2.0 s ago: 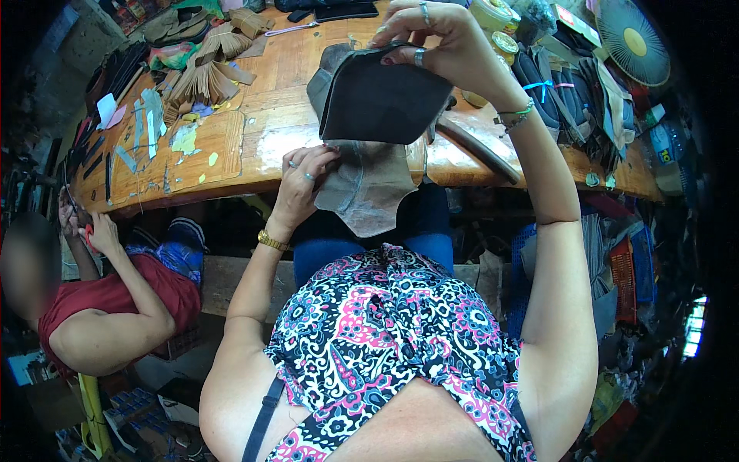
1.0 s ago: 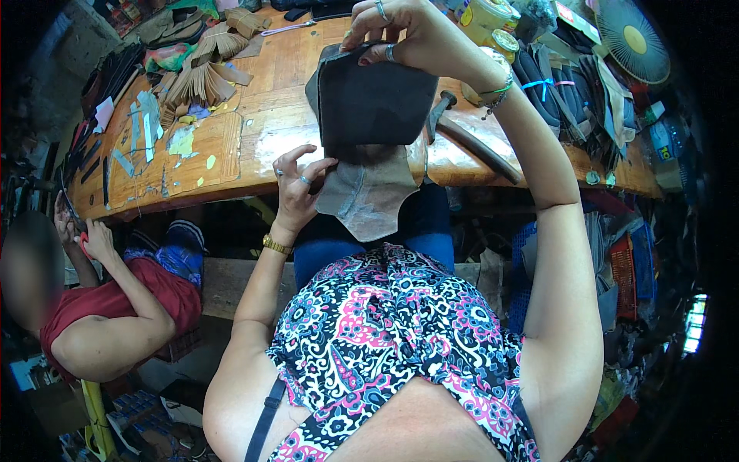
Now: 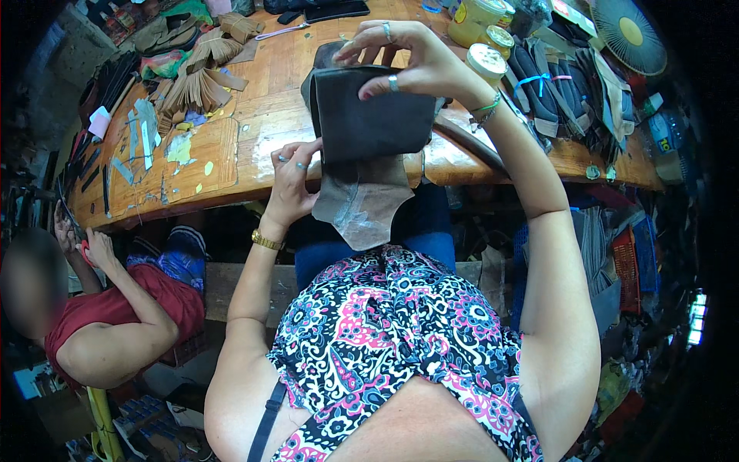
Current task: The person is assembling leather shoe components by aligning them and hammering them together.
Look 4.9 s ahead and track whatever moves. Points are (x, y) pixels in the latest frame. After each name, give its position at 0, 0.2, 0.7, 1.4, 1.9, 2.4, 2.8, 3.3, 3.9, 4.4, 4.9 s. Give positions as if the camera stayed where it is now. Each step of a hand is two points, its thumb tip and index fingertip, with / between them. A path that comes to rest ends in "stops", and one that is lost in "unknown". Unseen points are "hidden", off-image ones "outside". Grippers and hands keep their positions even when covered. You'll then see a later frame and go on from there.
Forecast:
brown leather shoe upper: (361, 191) (360, 197) (313, 174) (308, 165) (305, 148) (314, 129) (323, 154) (414, 246) (397, 215) (327, 152) (318, 118)
dark gray lining sheet: (372, 118) (363, 135) (358, 138) (373, 124) (381, 130) (398, 120) (317, 91) (317, 103) (301, 121) (314, 139) (327, 157)
left hand: (328, 182)/(325, 144) (319, 179)/(341, 147) (330, 159)/(345, 132) (306, 145)/(310, 123) (324, 116)/(325, 103) (322, 73)/(319, 84) (300, 73)/(300, 72) (310, 73)/(317, 69) (353, 126)/(360, 97) (207, 162)/(227, 144) (233, 132)/(230, 117)
right hand: (365, 98)/(340, 63) (402, 114)/(363, 45) (353, 39)/(347, 8) (377, 99)/(380, 74) (348, 98)/(351, 73) (374, 86)/(381, 68) (403, 140)/(403, 127) (540, 227)/(550, 215) (536, 199)/(552, 170) (411, 95)/(411, 76) (395, 81)/(392, 62)

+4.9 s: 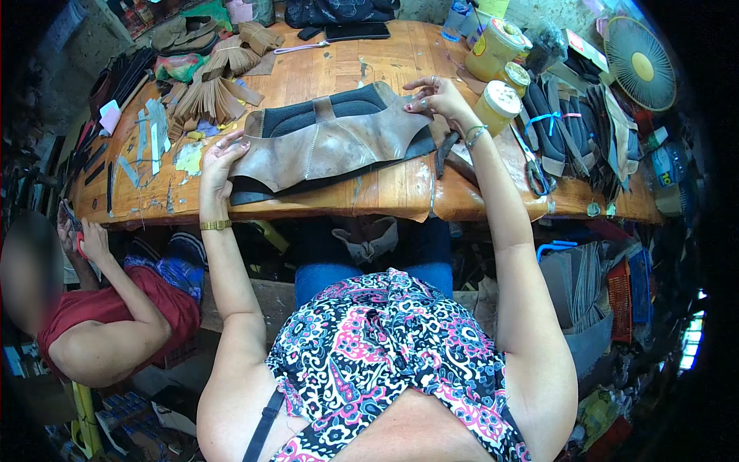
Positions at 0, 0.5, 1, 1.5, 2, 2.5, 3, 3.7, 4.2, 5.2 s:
left hand: (245, 146)/(242, 131) (245, 152)/(240, 132) (246, 157)/(241, 135) (247, 157)/(240, 135) (247, 160)/(243, 138) (252, 161)/(246, 140) (246, 158)/(229, 139) (246, 144)/(222, 127) (245, 144)/(219, 130) (281, 155)/(262, 134)
right hand: (407, 110)/(406, 91) (403, 113)/(406, 99) (402, 116)/(408, 100) (403, 118)/(407, 103) (401, 120)/(404, 89) (421, 96)/(436, 71) (364, 113)/(366, 92) (370, 118)/(374, 94) (368, 120)/(373, 96) (398, 127)/(398, 103)

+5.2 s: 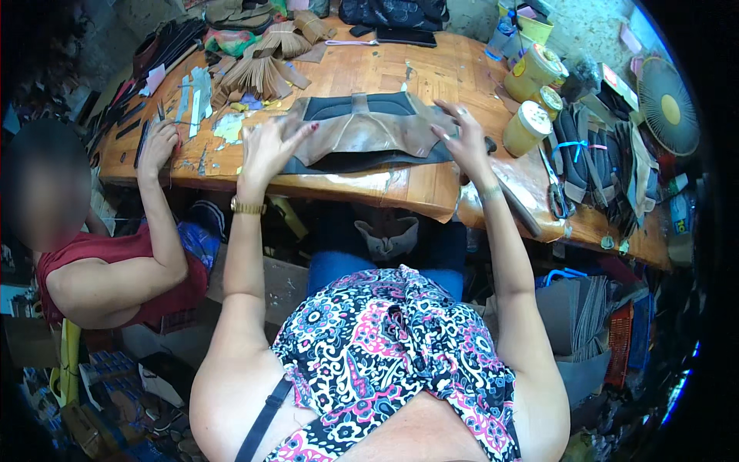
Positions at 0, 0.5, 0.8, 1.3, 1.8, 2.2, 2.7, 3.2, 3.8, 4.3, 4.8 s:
brown leather shoe upper: (360, 127) (357, 128) (349, 141) (355, 191) (361, 201) (364, 201) (365, 202) (381, 195) (383, 187) (390, 166) (391, 163)
dark gray lining sheet: (360, 162) (361, 164) (366, 178) (424, 159) (417, 160) (411, 192) (416, 158) (414, 128) (417, 122) (401, 232) (400, 233)
wooden-handled hammer: (509, 198) (494, 184) (491, 180) (491, 173) (440, 151) (413, 139) (402, 150) (417, 165) (419, 164) (430, 132) (440, 135)
left hand: (318, 137)/(303, 116) (366, 115)/(357, 95) (360, 134)/(364, 112) (348, 196)/(352, 177) (352, 211)/(353, 197) (356, 209)/(356, 195) (344, 198)/(347, 198) (363, 188)/(364, 186) (363, 174)/(354, 178) (376, 146)/(359, 145) (367, 149)/(362, 140)
right hand: (433, 130)/(436, 107) (513, 217)/(518, 194) (511, 214)/(515, 190) (507, 202)/(514, 182) (453, 178)/(464, 152) (426, 164)/(434, 135) (413, 177)/(417, 148) (428, 190)/(432, 161) (433, 193)/(439, 162) (436, 165)/(442, 133) (446, 172)/(456, 139)

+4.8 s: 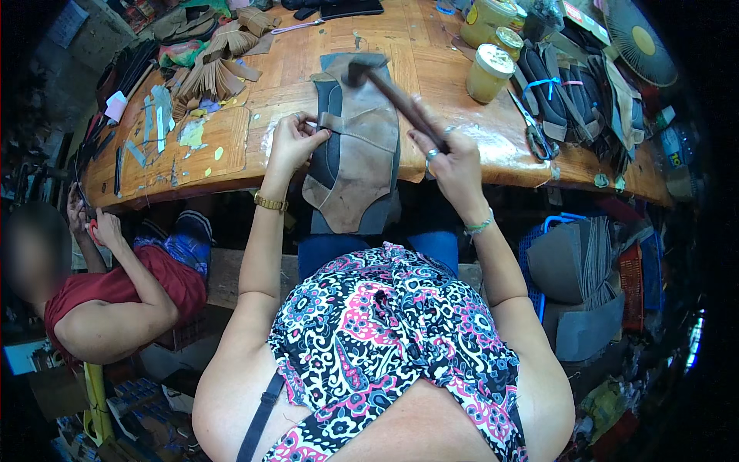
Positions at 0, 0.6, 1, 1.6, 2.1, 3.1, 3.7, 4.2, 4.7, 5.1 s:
brown leather shoe upper: (356, 144) (357, 127) (361, 115) (361, 95) (363, 72) (348, 83) (345, 84) (343, 84) (354, 99) (412, 130)
dark gray lining sheet: (379, 215) (386, 189) (387, 173) (383, 161) (379, 161) (378, 144) (382, 123) (381, 122) outside (456, 40)
wooden-handled hammer: (396, 98) (393, 109) (414, 97) (382, 133) (373, 127) (405, 146) (390, 161) (390, 162) (445, 122) (475, 140)
left hand: (328, 134)/(322, 127) (334, 110)/(329, 106) (336, 98)/(331, 91) (340, 84)/(334, 79) (337, 80)/(333, 74) (322, 71)/(314, 65) (318, 70)/(312, 65) (317, 69)/(310, 63) (313, 105)/(301, 56) (393, 165)/(389, 135)
right hand: (412, 138)/(415, 100) (402, 149)/(407, 112) (409, 148)/(419, 108) (404, 163)/(400, 126) (390, 169)/(395, 129) (416, 188)/(419, 153) (408, 193)/(408, 156) (408, 188)/(409, 157) (455, 136)/(458, 108) (434, 143)/(441, 120)

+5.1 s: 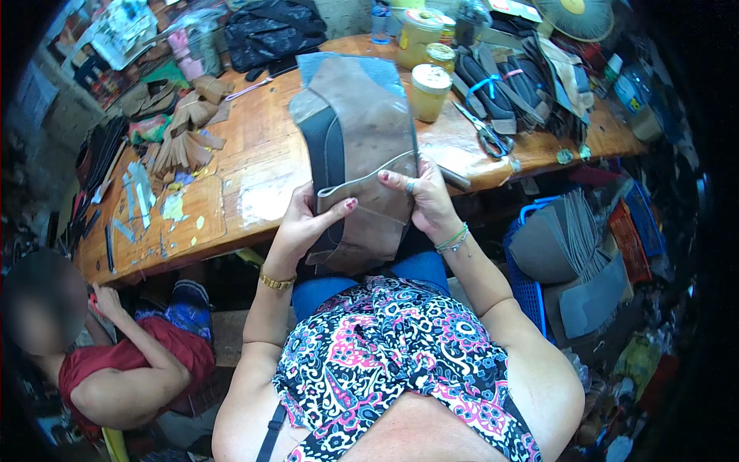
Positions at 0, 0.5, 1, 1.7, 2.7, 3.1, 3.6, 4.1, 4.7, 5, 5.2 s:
brown leather shoe upper: (360, 167) (404, 230) (539, 99) (564, 72) (571, 80) (579, 61) (584, 89) (570, 74) (565, 73) (565, 68) (562, 68)
dark gray lining sheet: (381, 72) (401, 217) (461, 2) hidden hidden hidden hidden hidden hidden hidden hidden
stack of lined leather uppers: (562, 81) (562, 81) (562, 81) (562, 81) (566, 81) (576, 60) (576, 85) (566, 72) (559, 72) (559, 65) (561, 63)
left hand: (350, 205)/(343, 177) (375, 244)/(374, 226) (375, 157)/(368, 124) (340, 178)/(336, 163) stops
right hand: (382, 175)/(386, 151) (454, 233)/(467, 177) (574, 127)/(581, 112) (582, 73)/(599, 82) (583, 73)/(582, 82) (597, 65)/(595, 63) (589, 82)/(598, 85) (584, 75)/(590, 67) (592, 81)/(595, 79) (578, 82)/(585, 79) (569, 79)/(586, 68)

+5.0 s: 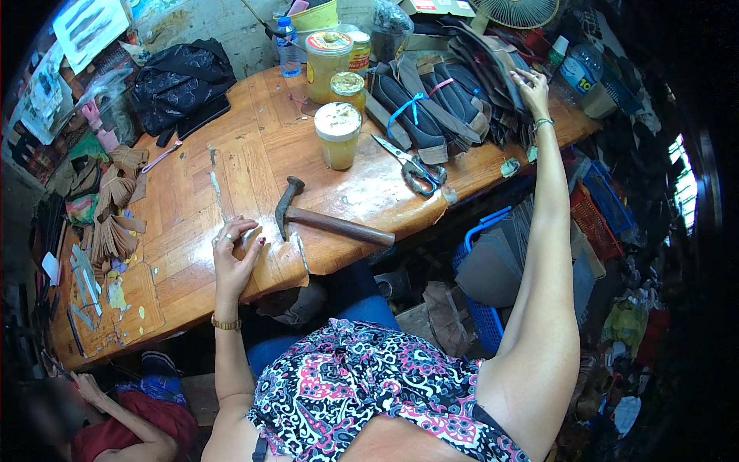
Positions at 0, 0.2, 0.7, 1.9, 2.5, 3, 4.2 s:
left hand: (261, 240)/(255, 227) (260, 240)/(254, 227) (264, 237)/(259, 225) (322, 259)/(324, 245) (461, 274)/(471, 271) (444, 252)/(454, 268) (392, 309)/(385, 308)
right hand: (514, 74)/(522, 68) (503, 73)/(523, 57) (513, 68)/(531, 66) (458, 250)/(469, 227) (410, 340)/(469, 279) (399, 340)/(461, 273) (568, 304)/(566, 286)

